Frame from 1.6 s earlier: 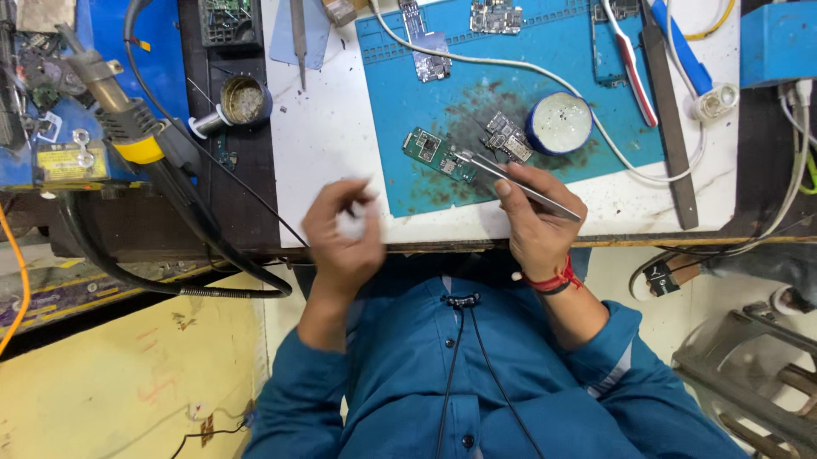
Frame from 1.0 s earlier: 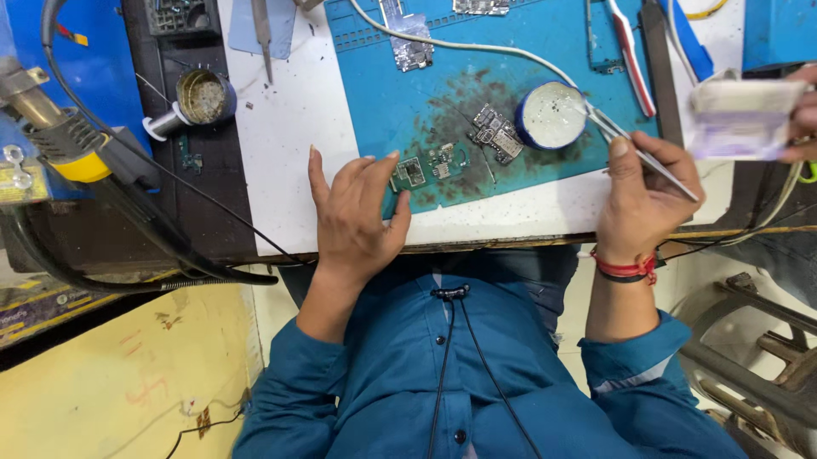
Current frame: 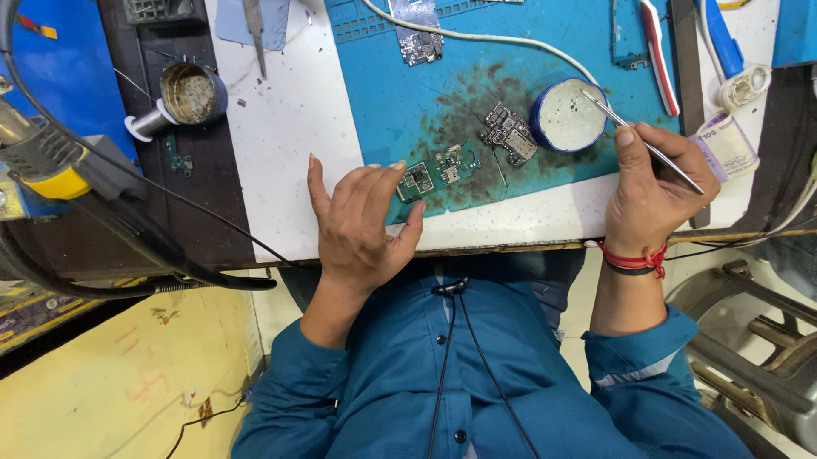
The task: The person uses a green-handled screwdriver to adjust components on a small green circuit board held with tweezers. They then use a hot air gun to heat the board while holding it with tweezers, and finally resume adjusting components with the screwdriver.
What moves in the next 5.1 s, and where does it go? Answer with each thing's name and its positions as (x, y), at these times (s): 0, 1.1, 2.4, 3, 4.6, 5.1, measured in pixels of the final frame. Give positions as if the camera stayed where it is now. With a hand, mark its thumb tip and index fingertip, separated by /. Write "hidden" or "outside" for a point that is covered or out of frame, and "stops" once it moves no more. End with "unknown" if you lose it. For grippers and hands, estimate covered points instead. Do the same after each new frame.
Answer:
metal tweezers: (643, 143) (642, 140) (486, 220) (485, 222) hidden hidden
right hand: (625, 132)/(639, 129) (625, 132)/(641, 128) (464, 212)/(475, 209) (464, 212)/(475, 209) (742, 32)/outside (767, 46)/(796, 29)

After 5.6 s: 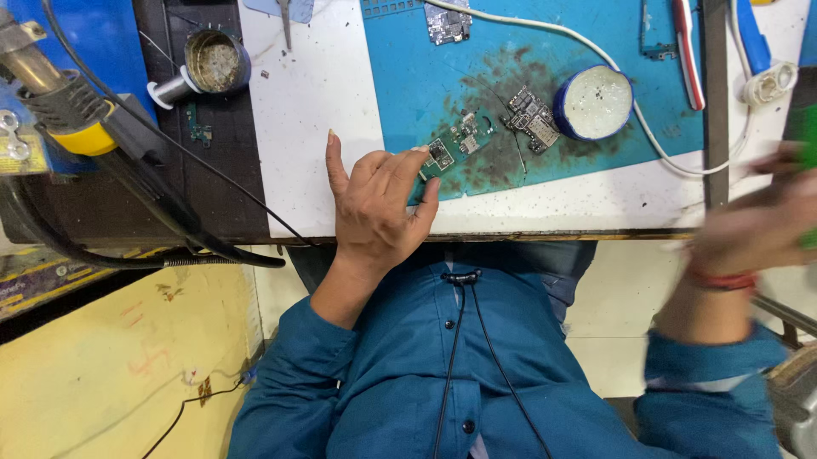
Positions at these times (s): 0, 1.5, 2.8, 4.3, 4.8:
left hand: (433, 180)/(422, 151) (454, 198)/(437, 176) stops
right hand: (809, 152)/outside (489, 203)/(502, 198) stops

